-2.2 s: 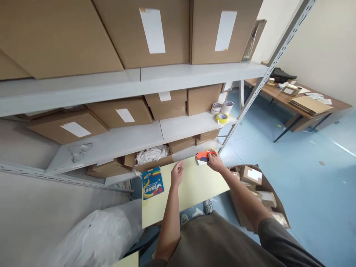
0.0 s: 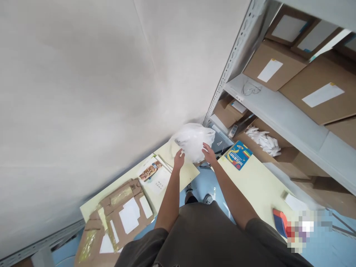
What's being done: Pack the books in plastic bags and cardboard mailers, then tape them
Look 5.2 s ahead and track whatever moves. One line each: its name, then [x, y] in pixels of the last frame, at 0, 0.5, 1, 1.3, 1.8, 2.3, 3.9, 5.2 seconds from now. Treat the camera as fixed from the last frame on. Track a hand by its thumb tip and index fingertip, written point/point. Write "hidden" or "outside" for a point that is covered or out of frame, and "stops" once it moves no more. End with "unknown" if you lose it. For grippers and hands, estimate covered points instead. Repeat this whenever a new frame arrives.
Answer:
small translucent plastic bag: hidden hidden hidden [182, 144] [183, 150] [222, 160] [253, 182] [244, 186]
left hand: [184, 153]/[182, 149] [188, 144]/[187, 144] [186, 147]/[185, 149] [179, 146]/[179, 147] [176, 142]/[173, 140] [212, 143]/[208, 146] unknown
right hand: [201, 149]/[202, 143] [196, 148]/[197, 143] [194, 150]/[194, 144] [187, 150]/[189, 142] [191, 143]/[193, 143] [240, 162]/[240, 162] [283, 198]/[279, 198] [248, 199]/[250, 193]

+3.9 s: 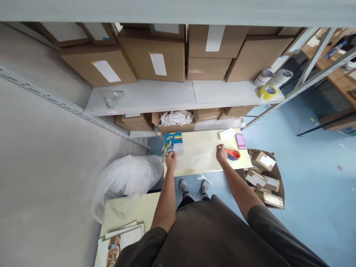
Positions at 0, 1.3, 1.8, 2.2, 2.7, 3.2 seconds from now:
blue picture book: [174, 143] [174, 143] [174, 144] [166, 146] [178, 145] [193, 158]
small translucent plastic bag: [196, 157] [198, 161] [192, 161] [192, 161] [192, 161] [193, 167]
right hand: [217, 145]/[217, 147] [209, 165]/[208, 158] [181, 142]/[181, 142] [173, 146]/[174, 144] [188, 149]/[189, 145] [201, 160]/[202, 158]

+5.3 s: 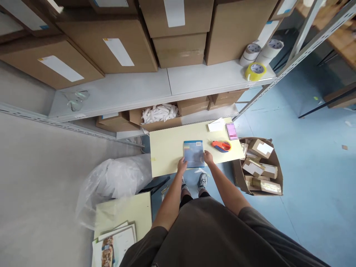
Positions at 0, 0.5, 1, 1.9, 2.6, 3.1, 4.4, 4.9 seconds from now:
blue picture book: [194, 154] [176, 148] [157, 141] [160, 143] stops
small translucent plastic bag: [194, 156] [176, 149] [157, 143] stops
left hand: [188, 160]/[186, 157] [171, 152]/[171, 151] [151, 146]/[152, 145] [164, 136]/[162, 130] [154, 150]/[150, 144] [121, 237]/[113, 235] outside outside
right hand: [202, 153]/[201, 153] [183, 145]/[183, 147] [163, 139]/[163, 139] [185, 139]/[184, 134] [183, 140]/[180, 134] [138, 192]/[133, 185] outside outside

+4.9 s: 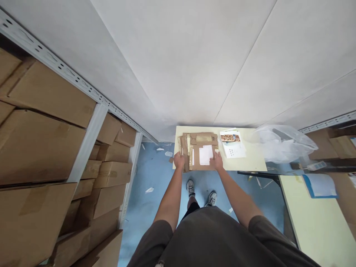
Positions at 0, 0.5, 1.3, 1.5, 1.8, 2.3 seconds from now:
cardboard mailer with white label: [185, 151] [182, 149] [174, 141] [186, 140] [236, 136] outside
stack of flat cardboard mailers: [202, 151] [203, 150] [205, 158] stops
right hand: [209, 159]/[213, 151] [202, 164]/[204, 155] [192, 150]/[192, 144] [204, 146]/[203, 138] [241, 149]/[241, 139] [341, 206]/[343, 190]

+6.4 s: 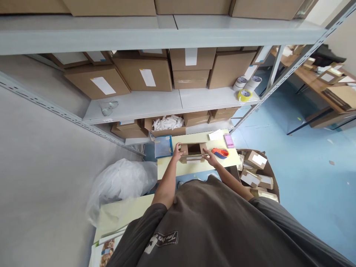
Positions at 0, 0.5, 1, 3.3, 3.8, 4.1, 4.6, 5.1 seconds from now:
orange and blue tape dispenser: [220, 154] [220, 154] [220, 154] [202, 148] stops
left hand: [186, 152]/[183, 143] [187, 153]/[186, 151] [187, 152]/[182, 145] unknown
right hand: [202, 156]/[202, 149] [203, 155]/[206, 151] [202, 154]/[206, 149] [201, 150]/[203, 149] stops

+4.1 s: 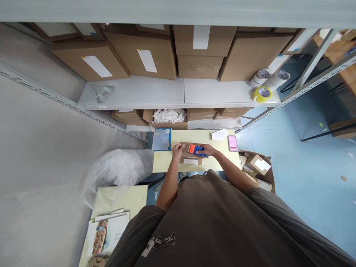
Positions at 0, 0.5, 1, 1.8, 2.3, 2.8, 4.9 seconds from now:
orange and blue tape dispenser: [197, 151] [200, 148] [198, 150] [194, 150] [194, 149] [195, 150] [223, 156]
left hand: [184, 143]/[184, 146] [185, 142]/[185, 145] [187, 146]/[186, 149] [177, 150]/[175, 152] [180, 152]/[177, 147] [187, 159]/[184, 144] [186, 144]/[184, 146]

